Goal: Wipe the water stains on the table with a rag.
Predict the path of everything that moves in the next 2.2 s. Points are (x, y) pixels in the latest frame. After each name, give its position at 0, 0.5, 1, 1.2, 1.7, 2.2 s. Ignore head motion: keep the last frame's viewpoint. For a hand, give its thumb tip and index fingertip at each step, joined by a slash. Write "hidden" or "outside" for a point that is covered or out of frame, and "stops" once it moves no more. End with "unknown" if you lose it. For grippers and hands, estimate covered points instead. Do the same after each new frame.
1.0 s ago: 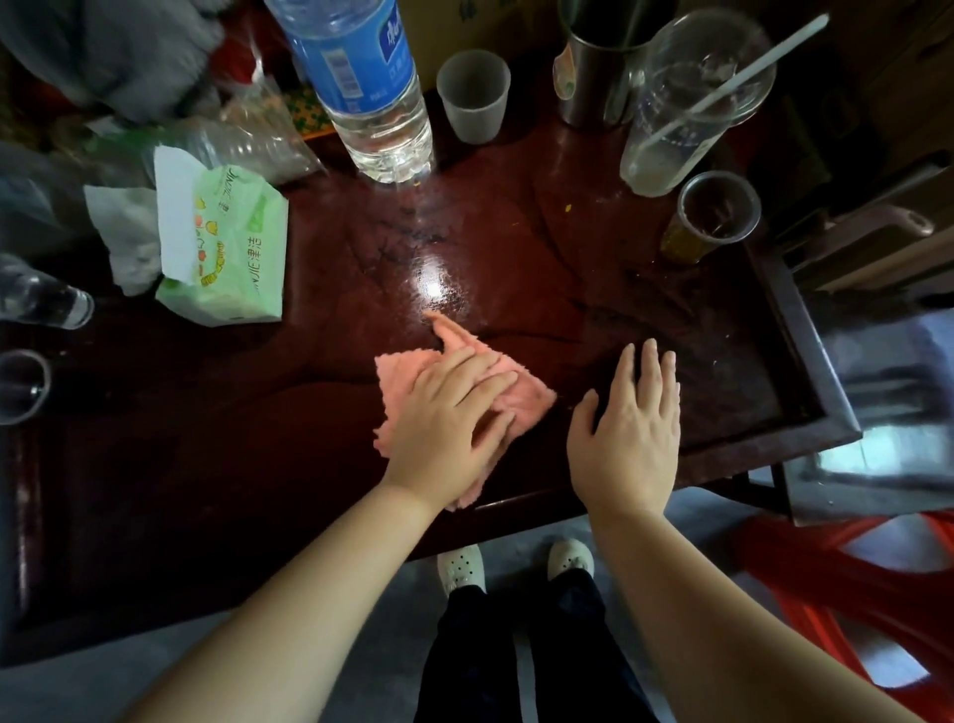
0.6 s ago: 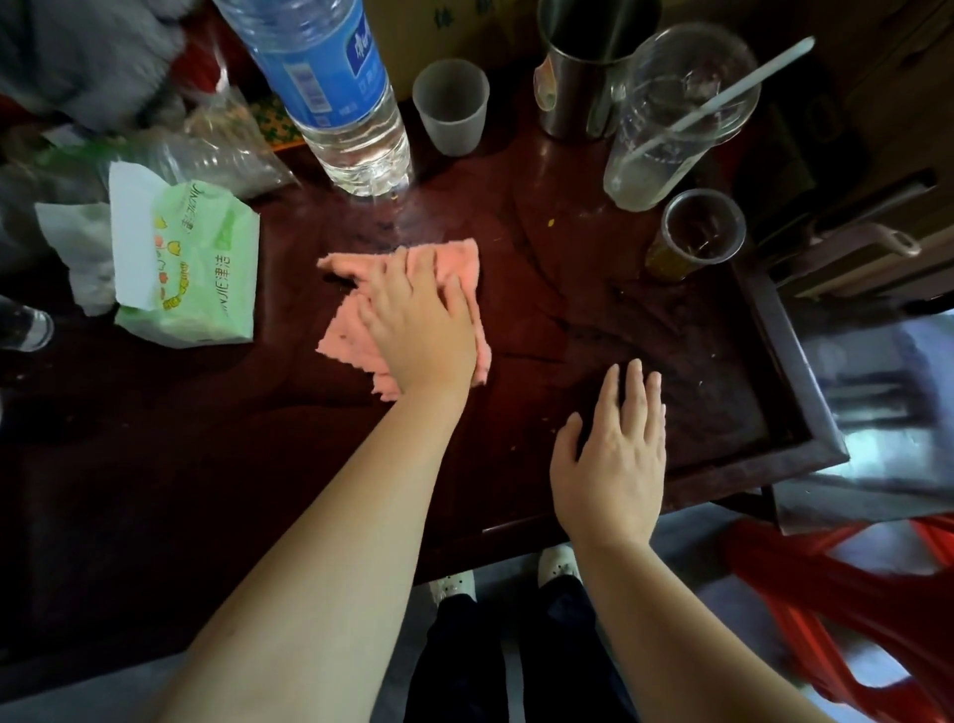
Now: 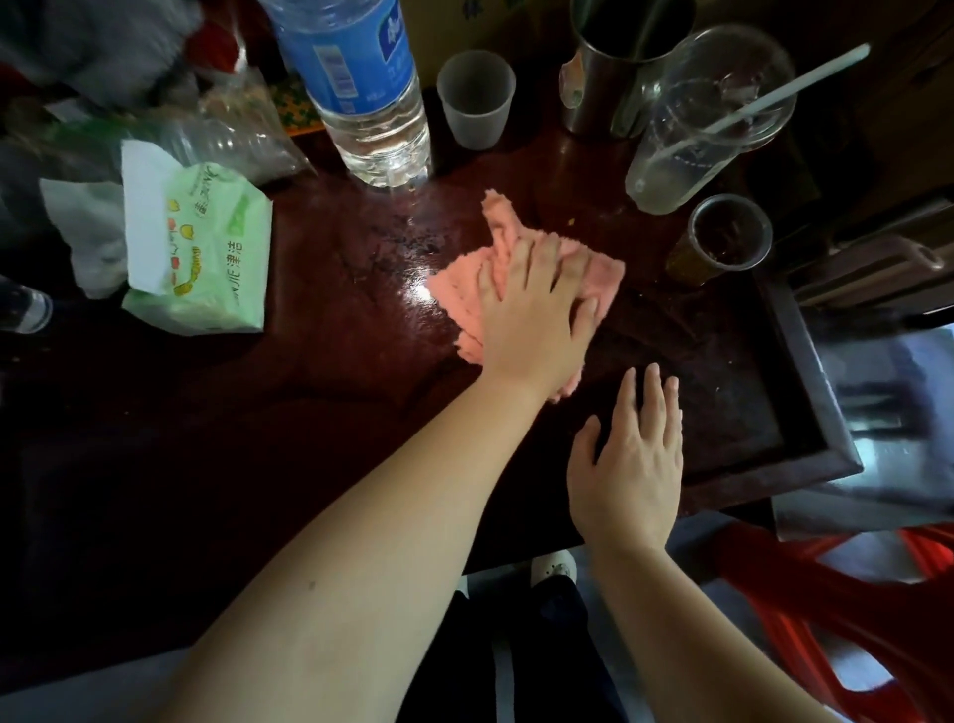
pink rag: (525, 295) (404, 341) (490, 319) (477, 368) (235, 494) (126, 532)
left hand: (581, 302)/(573, 259) (451, 314)/(429, 278) (544, 321)/(532, 275) (519, 366)/(506, 318) (266, 473)/(234, 432) (158, 518)/(116, 465)

